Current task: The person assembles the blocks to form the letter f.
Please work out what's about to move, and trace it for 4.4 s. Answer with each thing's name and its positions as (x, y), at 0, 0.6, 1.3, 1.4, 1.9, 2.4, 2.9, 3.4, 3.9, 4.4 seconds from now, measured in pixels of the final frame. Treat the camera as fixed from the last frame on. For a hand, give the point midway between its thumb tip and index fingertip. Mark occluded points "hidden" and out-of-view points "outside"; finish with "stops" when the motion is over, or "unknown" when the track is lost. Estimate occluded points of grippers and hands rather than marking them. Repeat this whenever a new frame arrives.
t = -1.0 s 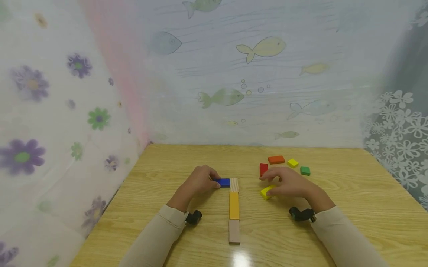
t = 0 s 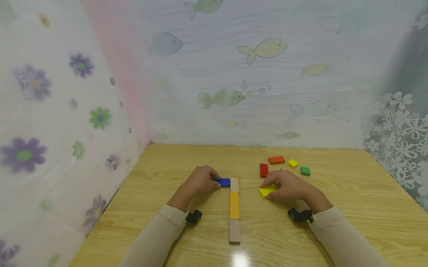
long yellow block: (268, 191) (264, 185) (256, 179) (255, 179) (252, 179) (248, 180) stops
right hand: (262, 194) (258, 188) (250, 181) (250, 180) (246, 180) (244, 182) (242, 182) stops

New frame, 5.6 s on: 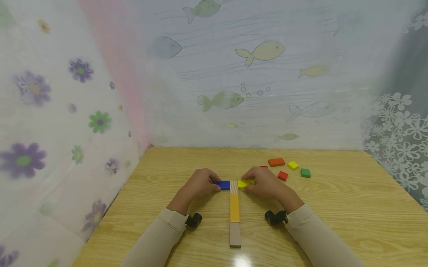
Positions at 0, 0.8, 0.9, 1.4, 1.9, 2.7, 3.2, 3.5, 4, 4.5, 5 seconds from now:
long red block: (264, 167) (264, 167) (264, 167) (264, 167) (263, 172) (255, 166) (244, 158) (237, 157) (230, 164) (228, 167) (228, 168)
right hand: (240, 185) (255, 167) (256, 167) (259, 171) (261, 172) (257, 166) (246, 160) (240, 159) (232, 166) (230, 168) (230, 170)

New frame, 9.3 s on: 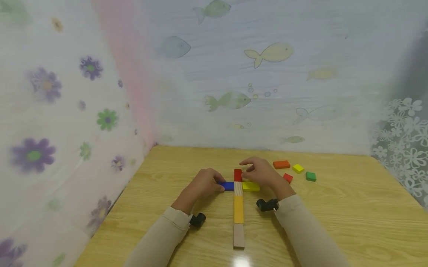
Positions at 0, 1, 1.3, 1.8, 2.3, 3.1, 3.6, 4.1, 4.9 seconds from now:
long red-orange block: (281, 164) (281, 164) (281, 164) (281, 164) (279, 164) (263, 159) (251, 159) (247, 160) (244, 163)
right hand: (238, 170) (273, 159) (279, 160) (281, 164) (282, 164) (265, 159) (254, 159) (249, 159) (247, 161)

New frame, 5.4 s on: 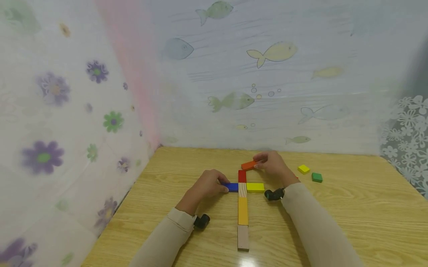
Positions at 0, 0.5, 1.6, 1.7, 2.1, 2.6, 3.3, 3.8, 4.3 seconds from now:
right hand: (252, 162) (251, 163) (258, 159) (260, 158) (273, 156) (294, 159) (303, 168) stops

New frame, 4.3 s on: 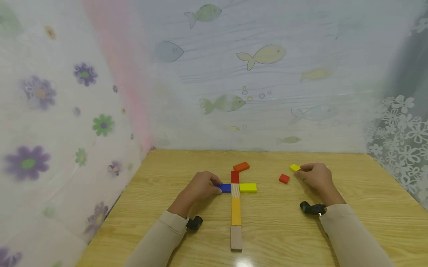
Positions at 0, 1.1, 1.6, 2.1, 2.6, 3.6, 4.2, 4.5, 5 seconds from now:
small yellow square block: (295, 168) (294, 167) (294, 167) (295, 166) (290, 162) (270, 158) (261, 161) (257, 162) (255, 164)
right hand: (295, 170) (294, 170) (294, 169) (294, 169) (290, 163) (269, 160) (261, 162) (258, 163) (255, 166)

